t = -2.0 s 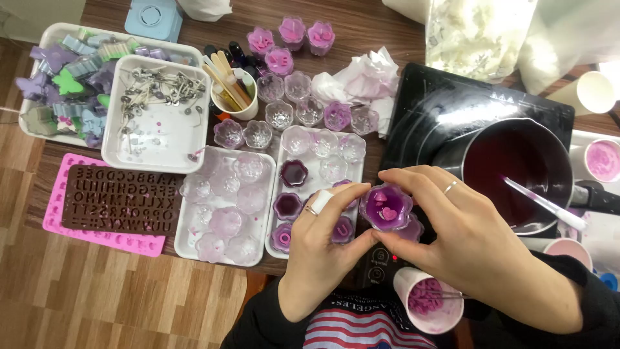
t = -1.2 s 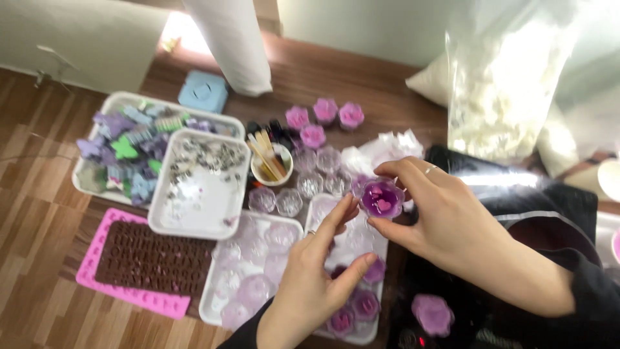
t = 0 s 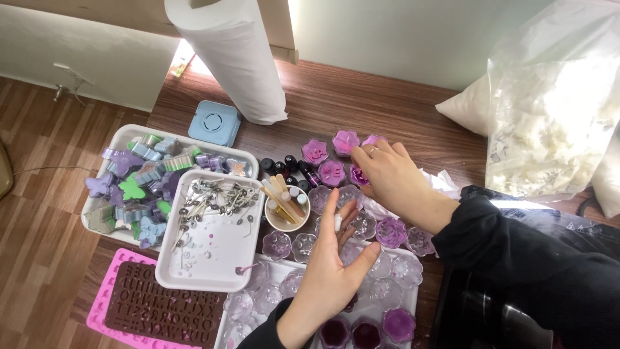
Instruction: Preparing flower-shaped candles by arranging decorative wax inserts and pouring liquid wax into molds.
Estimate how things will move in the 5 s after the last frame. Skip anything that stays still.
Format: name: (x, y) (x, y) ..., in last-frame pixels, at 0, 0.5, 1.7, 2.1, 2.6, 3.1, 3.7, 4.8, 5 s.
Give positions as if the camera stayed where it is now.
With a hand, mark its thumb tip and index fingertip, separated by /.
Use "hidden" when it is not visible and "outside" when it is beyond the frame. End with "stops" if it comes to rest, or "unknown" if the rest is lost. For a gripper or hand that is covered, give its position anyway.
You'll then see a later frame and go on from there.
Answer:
dark purple flower candle with pink inserts: (360, 174) (380, 179) (380, 179) (380, 179) hidden hidden hidden hidden hidden
left hand: (377, 248)/(334, 189) (383, 266)/(348, 207) outside/(477, 319) outside/(478, 334) outside outside outside outside outside
right hand: (363, 189)/(358, 162) (374, 207)/(368, 179) outside outside outside outside outside outside outside

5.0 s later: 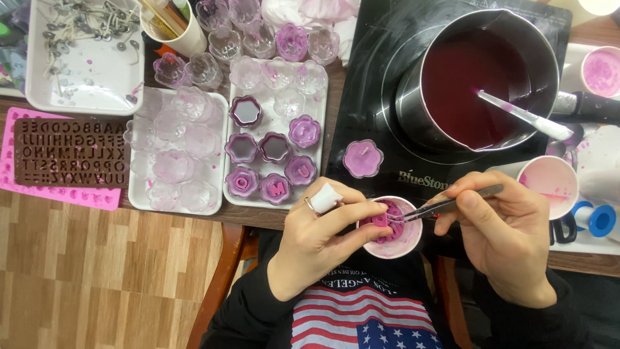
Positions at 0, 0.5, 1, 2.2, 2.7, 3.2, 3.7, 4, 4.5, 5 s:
metal tweezers: (446, 203) (452, 213) (439, 202) (426, 197) (431, 187) (428, 182) (433, 180) (429, 182) (416, 171) (406, 172)
pink wax letter D: (380, 219) (382, 214) (371, 203) hidden (363, 188) (367, 180) (362, 172) (357, 170) (357, 165) (357, 165)
left hand: (387, 230)/(381, 204) (386, 222)/(382, 198) (372, 211)/(372, 187) (362, 193)/(362, 173) (363, 196)/(359, 174) (366, 190)/(364, 168) (360, 179)/(360, 159) (354, 177)/(357, 159) (358, 168)/(358, 151) (359, 173)/(359, 151)
right hand: (468, 194)/(453, 188) (474, 204)/(459, 197) (458, 193)/(447, 184) (433, 188)/(432, 180) (449, 183)/(443, 181) (443, 175)/(437, 171) (446, 173)/(442, 165) (435, 174)/(433, 168) (415, 165)/(414, 158) (405, 166)/(406, 158)

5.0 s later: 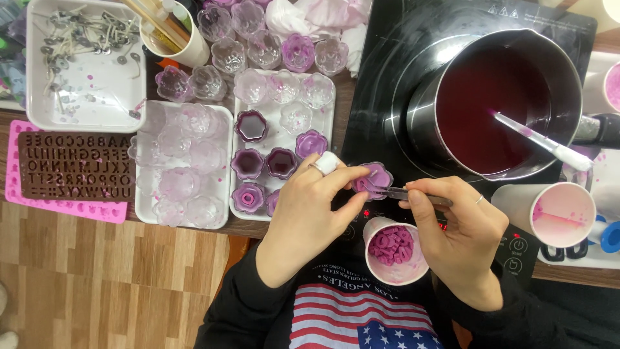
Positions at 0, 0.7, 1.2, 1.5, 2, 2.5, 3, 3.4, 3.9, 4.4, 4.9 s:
paper cup of pink wax letters: (397, 253) (397, 253) (392, 258) (395, 260) stops
metal tweezers: (414, 196) (445, 225) (414, 256) (420, 258) (431, 261) (442, 265) (435, 265) (441, 265) (434, 260) (422, 257) (422, 256)
left hand: (364, 196)/(365, 172) (358, 210)/(361, 192) (382, 296)/(388, 221) (387, 296)/(398, 223) (383, 285)/(395, 229) (384, 287)/(386, 227) (382, 284)/(387, 230) (383, 284)/(387, 230) (383, 286)/(383, 232) (385, 287)/(382, 227) (387, 283)/(385, 231)
right hand: (413, 189)/(414, 181) (460, 225)/(461, 217) (421, 267)/(427, 255) (409, 256)/(413, 248) (415, 252)/(424, 257) (445, 261)/(449, 252) (432, 259)/(441, 256) (456, 263)/(464, 263) (440, 251)/(448, 251) (438, 256)/(441, 251) (430, 262)/(438, 268)

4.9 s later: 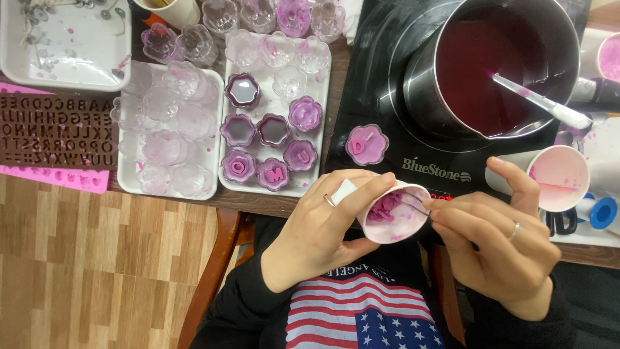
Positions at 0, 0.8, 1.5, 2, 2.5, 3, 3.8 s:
metal tweezers: (423, 207) (433, 221) (424, 210) (408, 204) (413, 202) (426, 203) (471, 195)
left hand: (387, 239)/(389, 173) (388, 241)/(390, 185) (389, 241)/(387, 184) (391, 239)/(390, 179) (385, 236)/(390, 181) (385, 236)/(380, 171) (365, 212)/(353, 173)
right hand: (431, 213)/(440, 218) (452, 228)/(462, 232) (436, 212)/(447, 213) (417, 207)/(417, 215) (420, 202)/(429, 208) (435, 200)/(441, 200) (511, 183)/(497, 193)

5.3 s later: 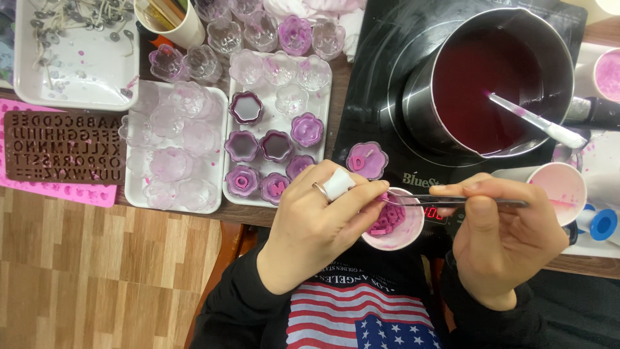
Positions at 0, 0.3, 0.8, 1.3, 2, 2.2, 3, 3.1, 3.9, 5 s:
metal tweezers: (453, 201) (453, 191) (462, 183) (466, 182) (471, 183) (471, 182) (428, 168) (429, 169) (427, 170) (398, 206)
small pink wax letter: (384, 197) (384, 197) (379, 178) hidden hidden hidden (377, 162) stops
left hand: (380, 203)/(381, 185) (383, 201)/(385, 181) (378, 183)/(380, 163) (378, 177)/(381, 162) (380, 170)/(386, 151) (365, 169)/(368, 158) (360, 171)/(365, 161) (360, 172)/(364, 161) (334, 167)/(346, 148) (314, 179)/(318, 156)
right hand: (481, 190)/(479, 183) (480, 178)/(470, 179) (491, 173)/(482, 173) (488, 171)/(485, 167) (495, 175)/(493, 174) (494, 171)/(493, 167) (421, 162)/(428, 157) (426, 162)/(433, 160) (428, 163)/(433, 158) (394, 222)/(403, 211)

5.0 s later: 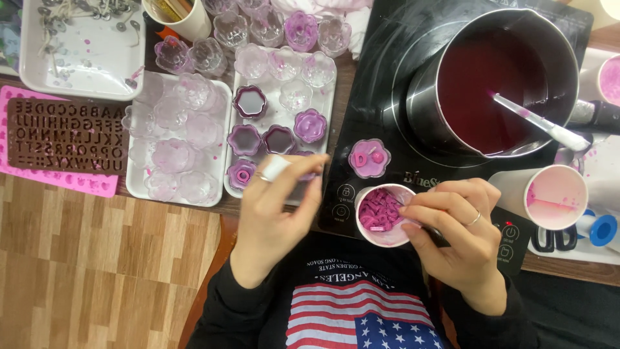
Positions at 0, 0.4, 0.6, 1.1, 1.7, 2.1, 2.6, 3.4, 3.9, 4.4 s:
lilac flower candle: (369, 158) (369, 158) (369, 158) (369, 158) (369, 158) (361, 173) (367, 163) (385, 158) (390, 160) (392, 159)
metal tweezers: (400, 207) (409, 227) stops
metal spoon with white handle: (541, 121) (541, 121) (541, 121) (541, 121) (541, 121) (541, 121) (541, 121) (523, 139) (539, 138) (545, 140)
left hand: (318, 178)/(322, 155) (319, 194)/(320, 170) (302, 180)/(300, 159) (267, 170)/(258, 145) (334, 189)/(330, 141) (355, 189)/(354, 144) (366, 182)/(363, 135) (404, 177)/(401, 126) (410, 179)/(407, 128) (410, 179)/(405, 125)
right hand: (395, 222)/(405, 212) (401, 243)/(417, 211) (412, 235)/(413, 201) (456, 194)/(412, 186) (437, 164)/(390, 166) (424, 173)/(383, 171) (467, 216)/(436, 189) (539, 168)/(555, 156) (548, 154)/(559, 136) (600, 161)/(589, 151)

